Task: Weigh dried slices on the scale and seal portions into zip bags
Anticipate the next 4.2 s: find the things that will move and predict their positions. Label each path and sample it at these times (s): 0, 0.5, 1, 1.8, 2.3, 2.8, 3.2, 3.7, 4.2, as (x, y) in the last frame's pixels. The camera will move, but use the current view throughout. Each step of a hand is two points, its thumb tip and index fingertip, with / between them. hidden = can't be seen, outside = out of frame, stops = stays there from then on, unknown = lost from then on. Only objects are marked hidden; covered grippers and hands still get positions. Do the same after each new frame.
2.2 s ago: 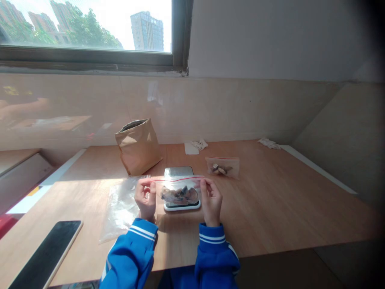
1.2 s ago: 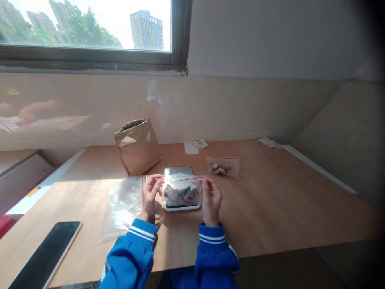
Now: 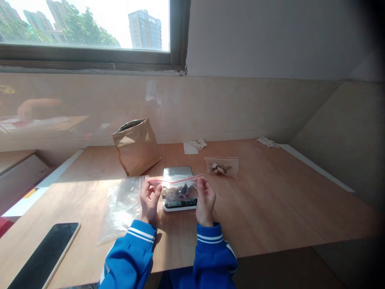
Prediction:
left hand: (160, 185)/(161, 183) (163, 183)/(162, 183) (162, 183)/(160, 184) (167, 184)/(165, 184) (169, 186)/(166, 184) (171, 187)/(168, 187) (170, 185)/(168, 183) (171, 186)/(168, 184) (171, 186)/(170, 187)
right hand: (199, 179)/(195, 181) (191, 181)/(188, 179) (193, 181)/(190, 181) (188, 182)/(186, 183) (187, 184)/(185, 181) (182, 186)/(180, 187) (182, 186)/(181, 181) (183, 185)/(183, 186) (183, 185)/(182, 186)

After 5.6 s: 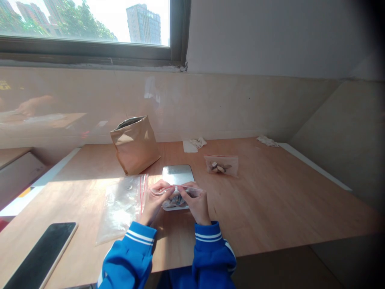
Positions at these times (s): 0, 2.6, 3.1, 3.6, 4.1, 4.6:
left hand: (174, 189)/(171, 193) (150, 177)/(167, 183) (152, 177)/(170, 178) (171, 188)/(171, 187) (175, 190)/(176, 186) (154, 177)/(170, 182)
right hand: (179, 188)/(178, 189) (201, 180)/(188, 190) (206, 178)/(189, 190) (177, 189)/(176, 189) (179, 187)/(179, 189) (180, 186)/(178, 189)

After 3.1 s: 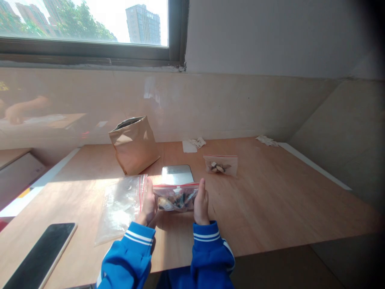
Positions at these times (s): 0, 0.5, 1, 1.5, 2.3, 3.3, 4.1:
zip bag filled with dried slices: (176, 198) (173, 198) (175, 197) (174, 197) (174, 198) (176, 199) (176, 185)
left hand: (151, 177)/(169, 178) (169, 188)/(170, 187) (174, 190)/(176, 186) (153, 178)/(169, 182) (156, 179)/(168, 179) (154, 178)/(170, 184) (150, 175)/(165, 174)
right hand: (205, 178)/(188, 190) (176, 189)/(175, 189) (178, 187)/(178, 189) (179, 186)/(177, 189) (183, 186)/(177, 192) (206, 182)/(180, 190) (189, 181)/(196, 177)

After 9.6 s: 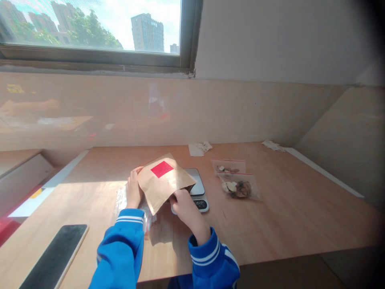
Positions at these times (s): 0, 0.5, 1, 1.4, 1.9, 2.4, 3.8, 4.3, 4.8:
brown paper pouch with red label: (163, 181) (164, 178) (163, 173) (156, 157) (154, 155) (154, 156) (164, 173) stops
pale dried slice: hidden hidden (197, 184) (192, 187) (185, 189) stops
right hand: (171, 196)/(162, 196) (185, 194)/(181, 197) (204, 190)/(203, 190) (197, 187)/(196, 186) (194, 192)/(187, 189) (196, 191)/(191, 181) (174, 176)/(170, 175) unknown

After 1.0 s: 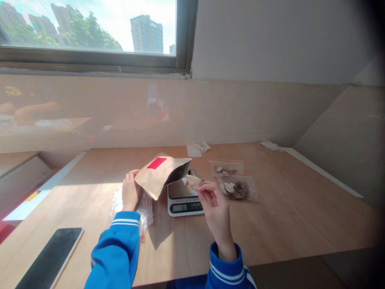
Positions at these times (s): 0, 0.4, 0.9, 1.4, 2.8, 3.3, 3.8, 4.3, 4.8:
brown paper pouch with red label: (161, 174) (154, 158) (151, 156) (151, 157) (162, 174) (161, 176) (161, 177) (160, 171) (146, 153)
pale dried slice: (192, 186) (189, 189) (181, 191) stops
right hand: (200, 192)/(198, 192) (194, 188)/(193, 188) (191, 193)/(184, 191) (193, 193)/(188, 182) (171, 178)/(167, 176) unknown

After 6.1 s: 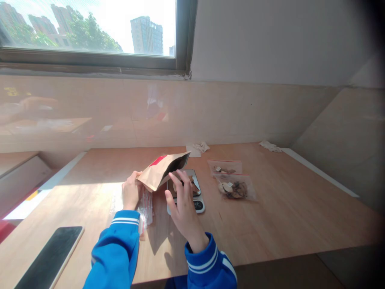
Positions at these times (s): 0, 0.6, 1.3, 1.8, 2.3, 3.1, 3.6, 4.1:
brown paper pouch with red label: (161, 169) (161, 171) (162, 182) (161, 184) (158, 170) (156, 173) stops
left hand: (142, 180)/(142, 177) (143, 180)/(142, 177) (143, 182)/(141, 178) (143, 182)/(141, 174) (138, 174)/(138, 166) (134, 175)/(138, 172) unknown
right hand: (171, 192)/(170, 174) (173, 192)/(168, 180) (172, 203)/(165, 210) unknown

